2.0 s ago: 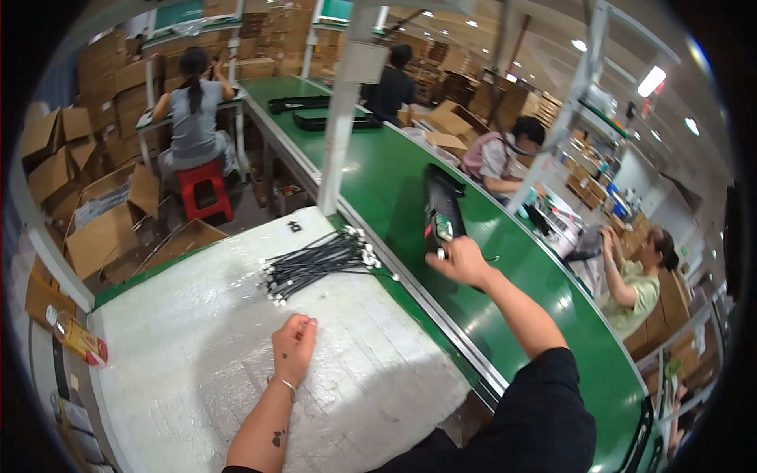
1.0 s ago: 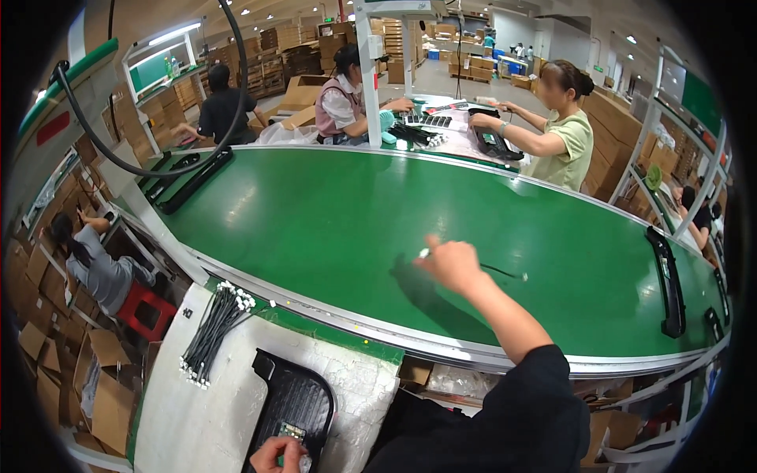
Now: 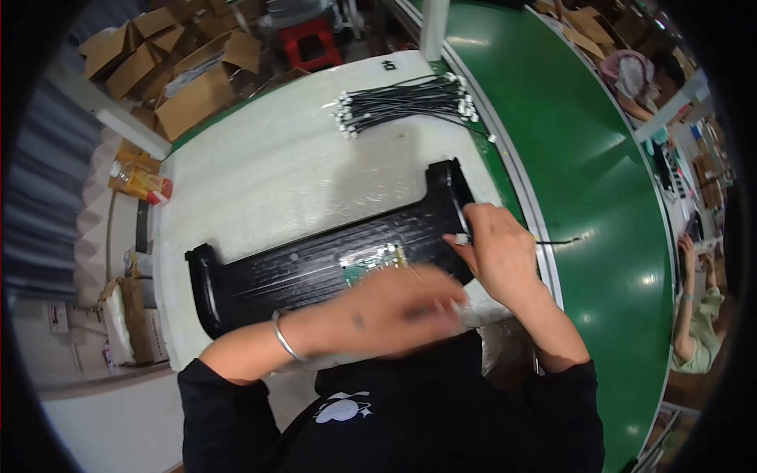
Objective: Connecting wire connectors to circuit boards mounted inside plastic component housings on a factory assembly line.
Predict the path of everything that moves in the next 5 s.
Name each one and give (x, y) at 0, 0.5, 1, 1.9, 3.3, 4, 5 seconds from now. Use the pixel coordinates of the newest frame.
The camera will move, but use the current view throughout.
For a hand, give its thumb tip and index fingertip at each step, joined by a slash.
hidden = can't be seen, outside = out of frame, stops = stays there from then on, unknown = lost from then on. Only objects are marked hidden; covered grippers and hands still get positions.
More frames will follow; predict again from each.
black plastic housing with circuit board: (331, 270) (339, 267) (339, 267) (338, 266) (631, 205) stops
black wire with white connectors: (526, 241) (493, 232) (478, 224) (482, 223) (658, 291) stops
black wire with white connectors: hidden hidden hidden hidden (458, 124) (397, 135) (422, 156)
left hand: (454, 313)/(458, 300) (419, 240)/(416, 251) (403, 239)/(399, 250) (372, 284)/(381, 231) (466, 308)/(473, 304) (493, 317)/(499, 311) (331, 146)/(342, 156)
right hand: (458, 241)/(473, 213) (436, 246)/(437, 230) (428, 248)/(431, 247) (414, 267)/(417, 260) (557, 154)/(567, 139) (402, 137)/(398, 130) (385, 150)/(388, 151)

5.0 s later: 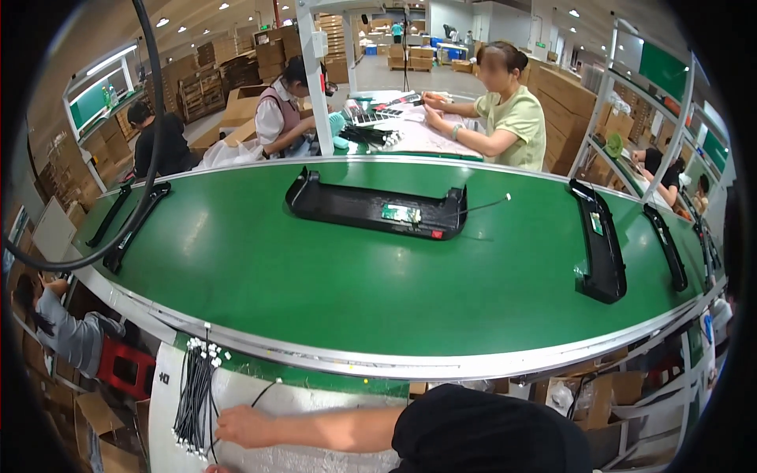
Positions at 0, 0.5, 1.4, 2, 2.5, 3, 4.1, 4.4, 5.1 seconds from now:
black wire with white connectors: (242, 414) (239, 417) (251, 421) (253, 425) (252, 425) (253, 397) (186, 386) (244, 437) (243, 272)
black plastic housing with circuit board: hidden hidden hidden hidden hidden hidden (134, 426) (134, 426) (241, 233)
left hand: (211, 470)/(222, 468) (200, 468)/(211, 469) (226, 465)/(226, 462) (227, 469)/(223, 466) (227, 463)/(224, 460) (240, 458)/(223, 449) (227, 453)/(208, 445) (221, 453)/(194, 445) (227, 459)/(210, 449)
right hand: (227, 439)/(230, 436) (224, 450)/(230, 445) (238, 461)/(239, 459) (240, 467)/(240, 465) (238, 462)/(238, 459) (231, 426)/(221, 421) (200, 408)/(197, 406) (210, 450)/(207, 447) (215, 261)/(222, 255)

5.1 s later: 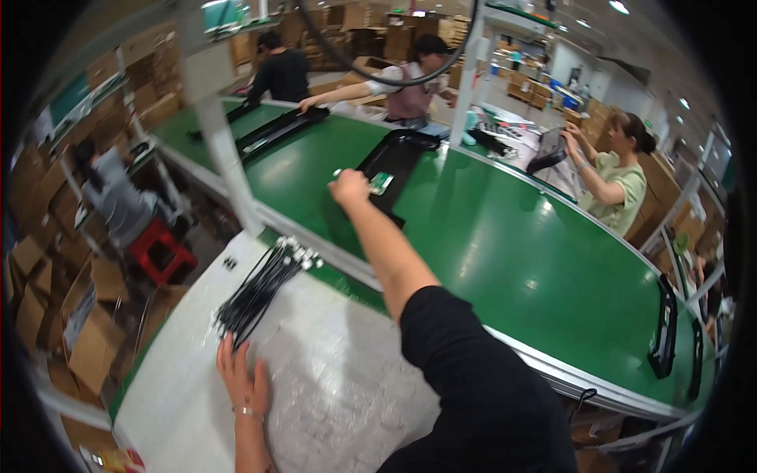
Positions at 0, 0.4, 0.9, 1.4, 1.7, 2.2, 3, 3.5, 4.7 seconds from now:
black wire with white connectors: (358, 207) (380, 219) (495, 296) (396, 316) (394, 335) (390, 353) (381, 375) (381, 382) (423, 332)
black plastic housing with circuit board: (390, 169) (402, 175) (411, 270) (323, 462) (318, 466) (318, 466) (325, 455) (322, 428) (322, 428)
left hand: (257, 365)/(246, 347) (253, 365)/(237, 340) (268, 402)/(249, 387) (375, 466)/(367, 459) (355, 421)/(351, 421) (347, 403)/(354, 413) (343, 409)/(346, 403) (389, 361)/(401, 356) unknown
right hand: (337, 186)/(345, 184) (350, 187)/(352, 186) (443, 333)/(446, 320) (380, 386)/(372, 370) (358, 392)/(361, 380) (363, 395)/(354, 395) (381, 439)/(382, 435) (377, 298)/(365, 302) (391, 352)/(389, 344)

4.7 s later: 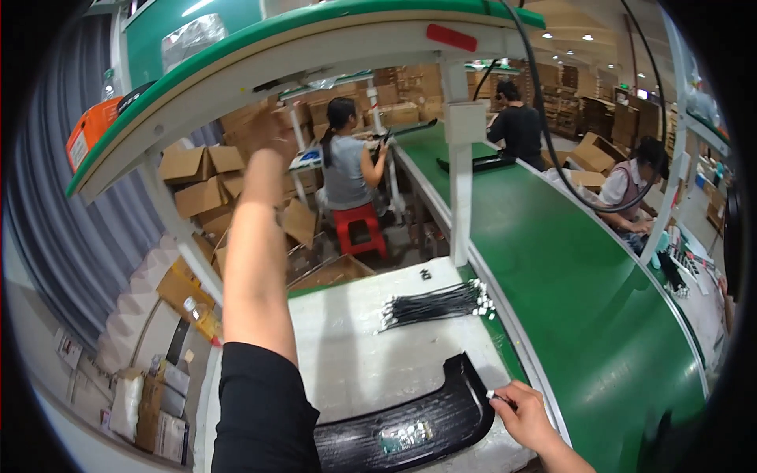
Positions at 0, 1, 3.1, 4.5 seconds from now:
black wire with white connectors: (520, 408) (517, 409) (508, 412) (493, 401)
left hand: (234, 101)/(240, 105) (385, 115)/(392, 105) (246, 113)/(248, 111) (408, 422)/(407, 424)
right hand: (489, 408)/(492, 402) (464, 394)/(464, 387) (455, 404)/(458, 400) (437, 427)/(437, 423)

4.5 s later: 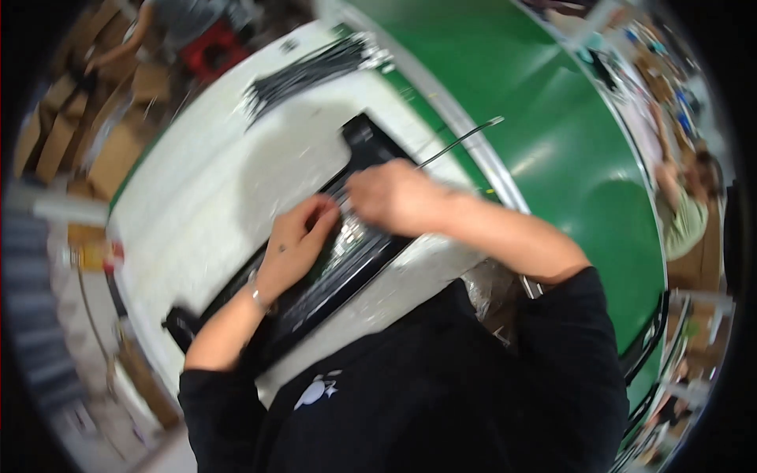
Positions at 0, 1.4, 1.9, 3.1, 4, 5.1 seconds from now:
black wire with white connectors: (426, 162) (420, 168) (419, 160) (632, 250) (637, 278) (637, 278)
black plastic housing with circuit board: (307, 266) (279, 249) (285, 249) (623, 152) (672, 131) (672, 131)
black plastic housing with circuit board: hidden hidden hidden (488, 5) (472, 34) (270, 286)
left hand: (328, 217)/(328, 221) (303, 225)/(301, 201) (301, 217)/(300, 194) (443, 194)/(453, 161) (377, 166)/(379, 148) (319, 304)/(322, 291)
right hand: (365, 212)/(364, 208) (388, 225)/(383, 220) (381, 224)/(380, 220) (588, 152)/(601, 149) (471, 78)/(468, 84) (249, 146)/(243, 141)

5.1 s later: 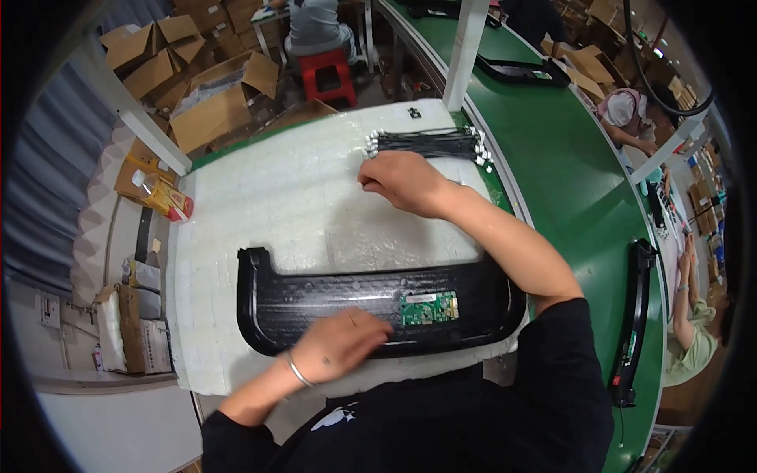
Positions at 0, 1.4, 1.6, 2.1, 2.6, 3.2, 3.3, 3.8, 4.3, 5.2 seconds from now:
black plastic housing with circuit board: (381, 310) (393, 297) (403, 307) (596, 219) (624, 248) stops
black wire with white connectors: (426, 162) (524, 283) (518, 291) (634, 306) (641, 316) (649, 329) stops
black wire with white connectors: hidden hidden hidden hidden hidden (433, 149) (437, 145) (519, 181) (472, 231) (441, 220)
left hand: (381, 339)/(386, 329) (418, 273)/(435, 253) (412, 289)/(430, 256) (396, 348)/(418, 308) (370, 390)/(428, 407) (261, 448)/outside (242, 439)/(269, 472) (414, 168)/(428, 172) (415, 184)/(418, 181) (397, 188)/(396, 188)
right hand: (373, 187)/(370, 181) (464, 312)/(465, 306) (435, 350)/(443, 338) (598, 266)/(607, 263) (491, 176)/(483, 179) (401, 153)/(399, 147) (404, 146)/(400, 137) (476, 159)/(473, 151) (432, 208)/(435, 203) (394, 205)/(396, 203)

